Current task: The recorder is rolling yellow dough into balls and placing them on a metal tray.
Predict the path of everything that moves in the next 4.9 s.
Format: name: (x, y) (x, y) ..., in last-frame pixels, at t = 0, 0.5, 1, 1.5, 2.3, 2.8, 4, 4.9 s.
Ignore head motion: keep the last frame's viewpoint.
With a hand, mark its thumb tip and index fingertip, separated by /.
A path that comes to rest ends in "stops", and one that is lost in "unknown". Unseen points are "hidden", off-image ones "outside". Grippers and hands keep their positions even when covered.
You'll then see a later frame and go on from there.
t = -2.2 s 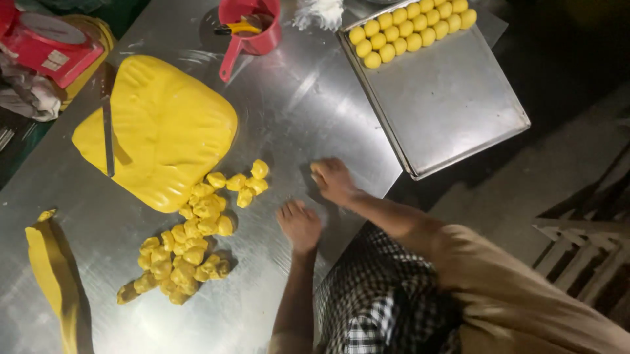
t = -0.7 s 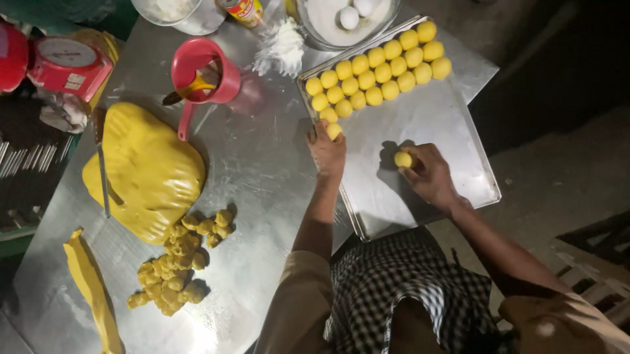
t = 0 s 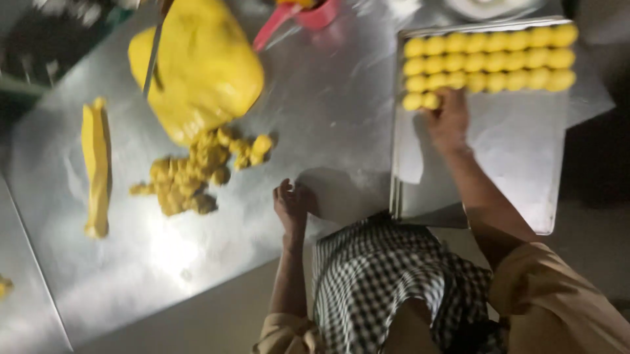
yellow dough ball: hidden (238, 150) (334, 204) (265, 219) hidden hidden hidden hidden
yellow dough ball: (263, 144) (262, 145) (344, 196) (339, 176) (343, 195) (300, 153) hidden hidden
left hand: (299, 187)/(289, 178) (267, 156)/(267, 135) (335, 198)/(344, 173) (269, 220)/(260, 207) (265, 229)/(258, 218) (277, 173)/(272, 170) (262, 235)/(255, 229) (268, 234)/(261, 228)
right hand: (421, 108)/(437, 93) (388, 164)/(394, 148) (341, 208)/(347, 188) (337, 179)/(340, 169) (341, 197)/(342, 185) (301, 151)/(301, 142) (322, 211)/(319, 201) (327, 203)/(326, 194)

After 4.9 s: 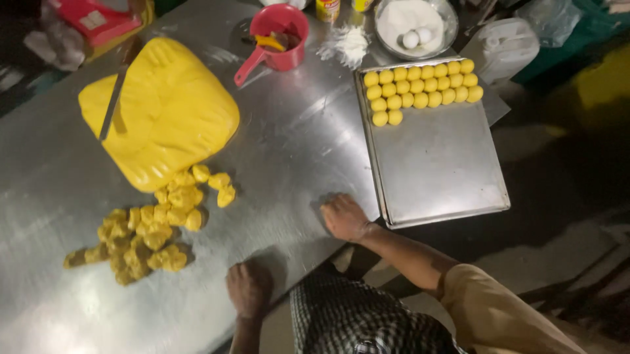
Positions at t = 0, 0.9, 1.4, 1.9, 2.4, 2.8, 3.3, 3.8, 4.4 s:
yellow dough ball: hidden hidden hidden hidden hidden (380, 152) (415, 115) stops
yellow dough ball: hidden hidden hidden (326, 182) (297, 160) (398, 213) (482, 186) (428, 116) (429, 109)
left hand: (261, 269)/(251, 263) (260, 260)/(246, 252) (263, 197)/(256, 195) (252, 250)/(245, 239) (269, 200)/(262, 196) (374, 164)/(375, 144) (409, 126)/(409, 107) (340, 242)/(326, 235) (281, 225)/(272, 216)
right hand: (325, 214)/(322, 205) (321, 215)/(320, 211) (306, 153)/(308, 142) (328, 194)/(328, 189) (303, 155)/(307, 151) (393, 223)/(390, 204) (477, 197)/(479, 179) (427, 122)/(432, 109) (420, 119)/(423, 105)

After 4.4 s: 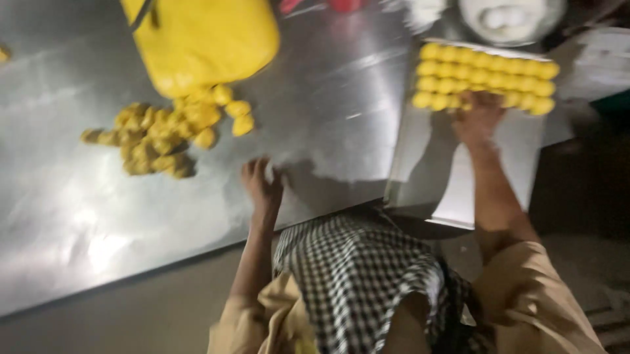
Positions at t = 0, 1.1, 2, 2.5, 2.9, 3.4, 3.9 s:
yellow dough ball: (468, 104) (466, 118) stops
yellow dough ball: (237, 108) (343, 152) (341, 157) (328, 150) (342, 157) (314, 151) (340, 126)
left hand: (274, 171)/(267, 160) (251, 185)/(244, 173) (245, 194)/(240, 181) (270, 180)/(267, 176) (239, 187)/(237, 177) (267, 172)/(263, 167) (247, 149)/(239, 144)
right hand: (454, 112)/(462, 98) (336, 156)/(346, 148) (337, 164)/(340, 152) (322, 151)/(325, 148) (336, 157)/(340, 150) (315, 148)/(314, 141) (338, 121)/(341, 117)

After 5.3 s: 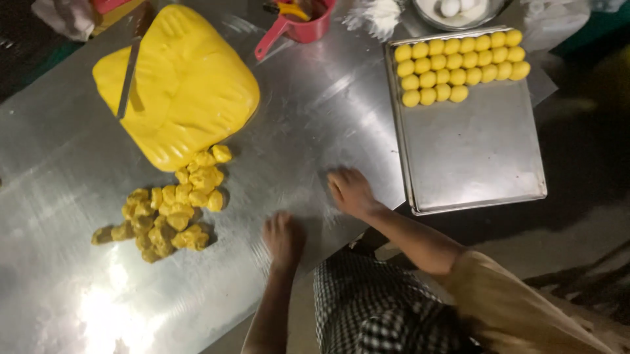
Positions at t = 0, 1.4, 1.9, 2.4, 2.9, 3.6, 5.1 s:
yellow dough ball: hidden (472, 197) (517, 125) (489, 88) (494, 90) stops
yellow dough ball: hidden hidden hidden hidden (215, 177) (353, 207) hidden
yellow dough ball: (222, 153) (222, 153) (222, 153) (222, 153) (222, 153) (367, 211) (319, 139)
left hand: (289, 219)/(285, 217) (474, 112)/(478, 89) (473, 105)/(474, 79) (328, 223)/(314, 221) (244, 185)/(228, 170) (347, 209)/(344, 191) (271, 188)/(262, 183)
right hand: (336, 180)/(334, 179) (468, 189)/(461, 188) (512, 137)/(520, 114) (482, 95)/(494, 81) (448, 144)/(450, 133) (366, 201)/(365, 188) (321, 133)/(322, 130)

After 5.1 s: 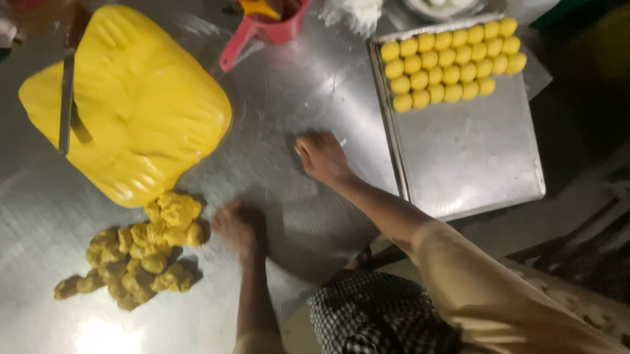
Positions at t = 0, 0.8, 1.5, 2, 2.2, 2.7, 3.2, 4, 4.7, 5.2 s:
yellow dough ball: hidden hidden hidden hidden hidden hidden hidden (253, 209) (505, 92) (503, 88)
yellow dough ball: (298, 149) (315, 154) (343, 191) (302, 140) (308, 140) (321, 141) (330, 204) (331, 159) (556, 134) (529, 81)
left hand: (250, 212)/(239, 207) (245, 223)/(233, 219) (255, 268)/(246, 263) (245, 203)/(237, 203) (267, 239)/(261, 238) (238, 208)/(228, 206) (258, 243)/(253, 235) (264, 210)/(255, 203) (500, 100)/(506, 80) (449, 128)/(448, 103)
right hand: (300, 151)/(301, 147) (315, 154)/(314, 149) (343, 199)/(338, 191) (300, 143)/(302, 137) (312, 195)/(310, 185) (321, 138)/(322, 131) (332, 194)/(328, 191) (334, 164)/(329, 146) (532, 142)/(548, 128) (511, 92)/(525, 77)

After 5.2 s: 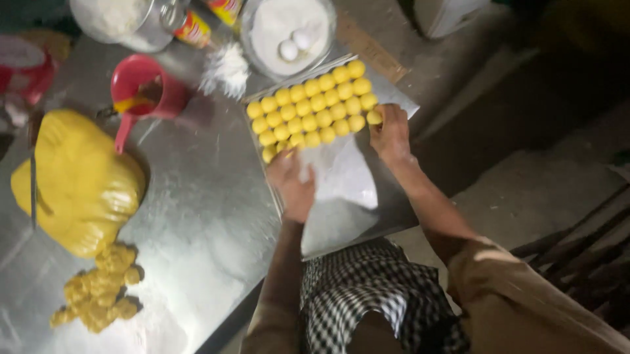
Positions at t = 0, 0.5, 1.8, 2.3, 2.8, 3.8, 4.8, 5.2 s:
yellow dough ball: (374, 117) (375, 114) (346, 134) (346, 134) (346, 134) (346, 134) hidden hidden
yellow dough ball: (132, 276) (132, 276) (177, 298) hidden hidden hidden hidden hidden
yellow dough ball: hidden hidden (252, 243) (212, 190) (249, 223) (232, 216) (223, 202) (215, 205)
left hand: (310, 169)/(296, 150) (226, 261)/(213, 261) (186, 295)/(177, 286) (181, 223)/(177, 222) (186, 288)/(179, 283) (184, 271)/(177, 262) (175, 259)/(169, 257) (194, 254)/(185, 251)
right hand: (375, 123)/(378, 111) (383, 114)/(389, 101) (250, 248)/(247, 237) (212, 191)/(212, 184) (252, 229)/(247, 221) (233, 219)/(228, 210) (225, 205)/(222, 199) (215, 211)/(215, 204)

